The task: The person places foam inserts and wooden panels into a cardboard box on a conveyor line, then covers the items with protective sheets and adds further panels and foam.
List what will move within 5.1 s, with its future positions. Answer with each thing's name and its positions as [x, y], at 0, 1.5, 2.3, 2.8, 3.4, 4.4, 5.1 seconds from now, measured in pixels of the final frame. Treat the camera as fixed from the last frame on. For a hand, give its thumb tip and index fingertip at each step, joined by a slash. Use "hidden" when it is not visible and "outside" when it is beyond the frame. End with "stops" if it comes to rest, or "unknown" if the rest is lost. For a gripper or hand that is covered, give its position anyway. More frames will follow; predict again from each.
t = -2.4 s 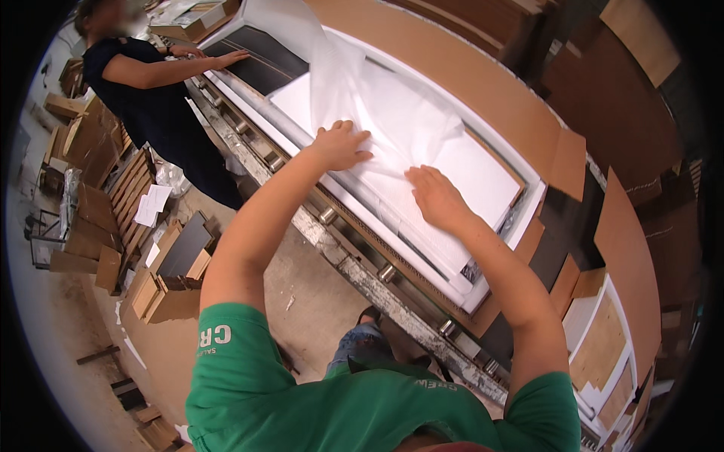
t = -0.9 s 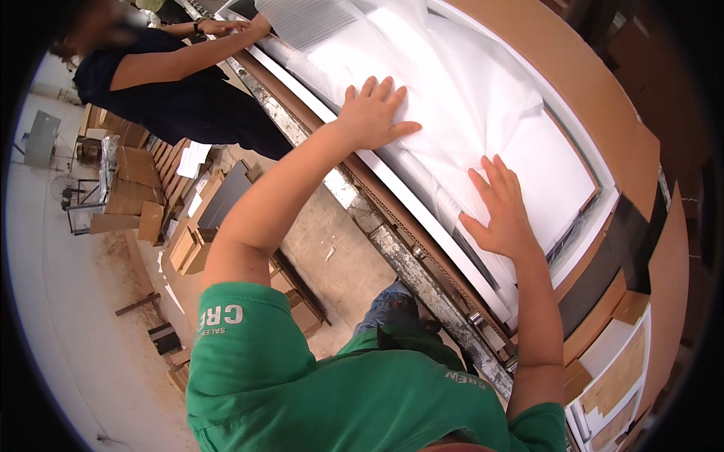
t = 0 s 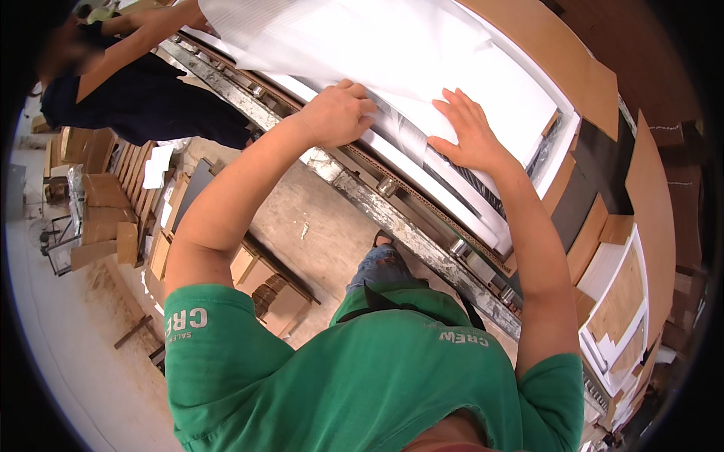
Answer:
translucent white foam sheet: [351, 47] [344, 46] [322, 38] outside stops
left hand: [366, 120]/[371, 108] [384, 137]/[379, 131] [395, 148]/[396, 144] [457, 144]/[467, 115] [502, 257]/[501, 235] [564, 409]/[567, 408] [578, 397]/[583, 398]
right hand: [434, 140]/[438, 103] [443, 165]/[450, 126] [451, 187]/[459, 141] [453, 182]/[467, 152] [497, 394]/[503, 393] [453, 432]/[450, 433] [571, 388]/[567, 389]

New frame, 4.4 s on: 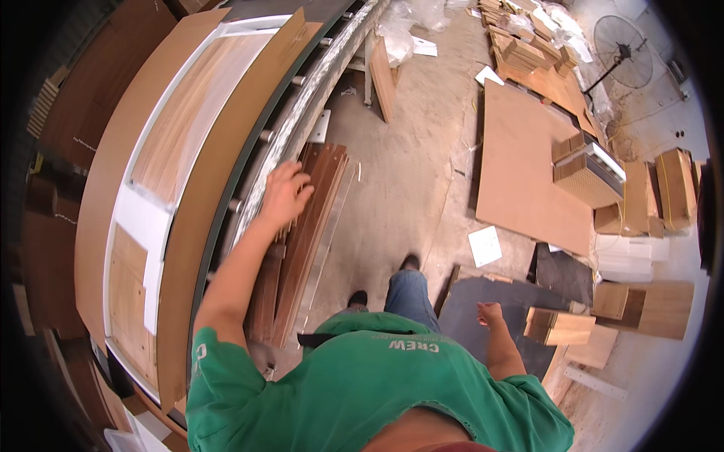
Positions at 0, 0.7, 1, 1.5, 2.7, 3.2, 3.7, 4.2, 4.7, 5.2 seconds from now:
thin brown board: [382, 77] [382, 77] [383, 76] [384, 74] [335, 345] outside [115, 445] [141, 450] [142, 439] [85, 398]
left hand: [309, 190]/[306, 179] [328, 102]/[330, 83] [325, 104]/[328, 89] [326, 102]/[328, 90] [317, 415]/[310, 417] [442, 376]/[444, 376] [384, 428]/[390, 427] outside outside outside
right hand: [475, 303]/[477, 307] [378, 69]/[382, 75] [372, 70]/[376, 75] [383, 73]/[385, 77] [356, 321]/[362, 322] [154, 416]/[159, 417] [117, 427]/[117, 427] [137, 436]/[138, 436] [134, 430]/[137, 430] [110, 407]/[110, 410]

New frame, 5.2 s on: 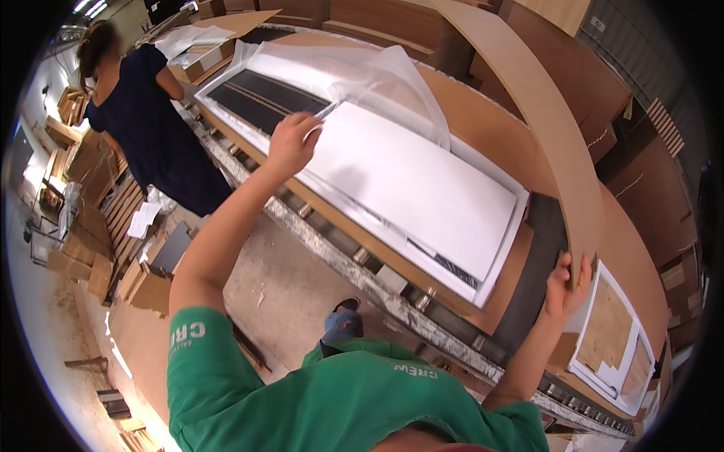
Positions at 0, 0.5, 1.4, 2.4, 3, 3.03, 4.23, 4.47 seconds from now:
translucent white foam sheet: [362, 79] [366, 86] [316, 150] [296, 112] [296, 112] [296, 112] hidden hidden
thin brown board: [549, 119] [572, 178] [450, 142] [414, 178] [419, 179] [419, 179] hidden hidden
left hand: [316, 132]/[319, 124] [398, 77]/[407, 71] [389, 231]/[384, 225] [398, 197]/[409, 175] [378, 174]/[392, 168] [381, 172]/[393, 164] outside [539, 443]/[539, 439]
right hand: [585, 259]/[580, 248] [602, 312]/[598, 296] [542, 236]/[533, 230] [484, 271]/[500, 273] [435, 430]/[434, 430] [426, 433]/[425, 433] outside outside

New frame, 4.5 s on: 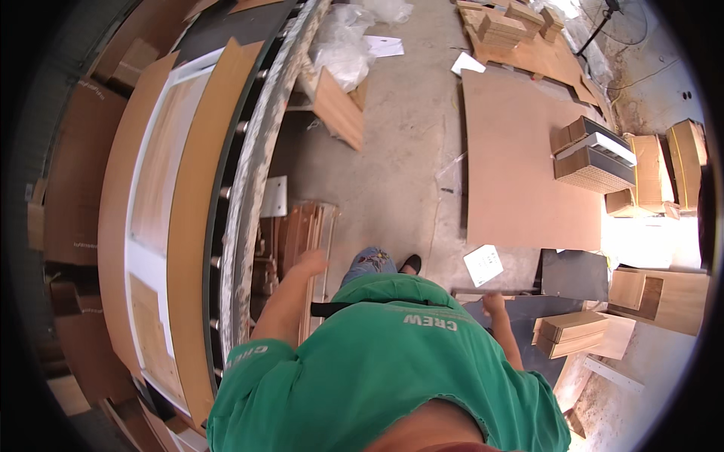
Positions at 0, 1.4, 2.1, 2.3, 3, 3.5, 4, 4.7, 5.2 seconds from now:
oak panel with drilled holes: hidden [494, 30] [494, 30] [494, 30] [482, 40] [480, 31] [476, 28] [471, 24] [474, 16]
oak panel with drilled holes: hidden hidden hidden hidden hidden [476, 31] [473, 28] [468, 25] [471, 17]
left hand: [324, 263]/[322, 256] [360, 14]/[354, 17] outside [470, 10]/[475, 11] [462, 12]/[463, 9] [464, 3]/[460, 4] [473, 14]/[467, 17] [468, 10]/[471, 1] [466, 3]/[464, 3]
right hand: [483, 295]/[482, 299] [479, 6]/[479, 11] [475, 10]/[480, 17] [481, 21]/[487, 27] [471, 33]/[470, 41] [474, 27]/[468, 30] [468, 26]/[465, 31] [473, 21]/[468, 31] [473, 14]/[469, 23]

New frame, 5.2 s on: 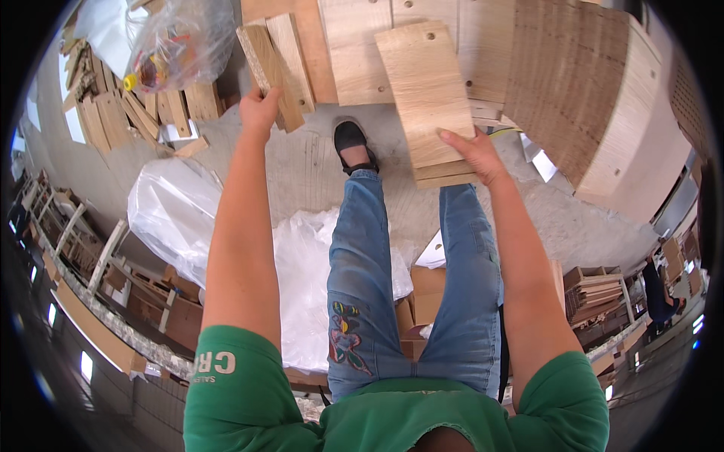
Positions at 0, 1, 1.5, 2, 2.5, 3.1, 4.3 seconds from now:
oak panel with drilled holes: [425, 93] [569, 381] [629, 358] [620, 364] [642, 347] [640, 342] [645, 337]
oak panel with drilled holes: [431, 113] hidden hidden hidden hidden hidden [647, 338]
oak panel with drilled holes: [433, 122] hidden hidden hidden hidden hidden [644, 330]
narrow oak slats: [270, 77] [581, 378] [624, 373] [628, 363] [646, 347] [645, 338] [647, 335]
left hand: [283, 90]/[273, 89] [559, 409]/[566, 377] [625, 381]/[628, 361] [628, 366]/[625, 356] [644, 351]/[644, 341] [645, 344]/[643, 338] [647, 339]/[645, 336]
right hand: [444, 132]/[451, 126] [539, 412]/[543, 377] [603, 387]/[600, 365] [606, 379]/[605, 371] [635, 357]/[636, 351] [637, 345]/[637, 341] [642, 340]/[642, 336]

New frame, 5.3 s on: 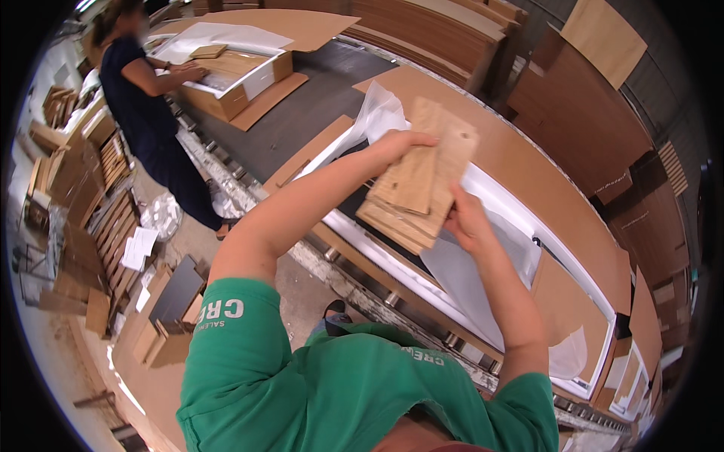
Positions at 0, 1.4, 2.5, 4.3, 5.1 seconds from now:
oak panel with drilled holes: [425, 167] [427, 205] [461, 228] [470, 230] [470, 230]
oak panel with drilled holes: [413, 186] [418, 212] [424, 202] [427, 208] [431, 208]
oak panel with drilled holes: [407, 195] [371, 173] [371, 173] [378, 181] [388, 179]
narrow oak slats: [420, 156] [431, 205] [451, 224] [503, 248] [500, 249]
left hand: [433, 140]/[430, 148] [428, 204]/[417, 188] [433, 250]/[441, 214] [392, 260]/[417, 232] [368, 236]/[392, 206]
right hand: [455, 179]/[436, 186] [443, 210]/[435, 219] [478, 227]/[479, 247] [489, 265]/[509, 249] [464, 289]/[491, 259]

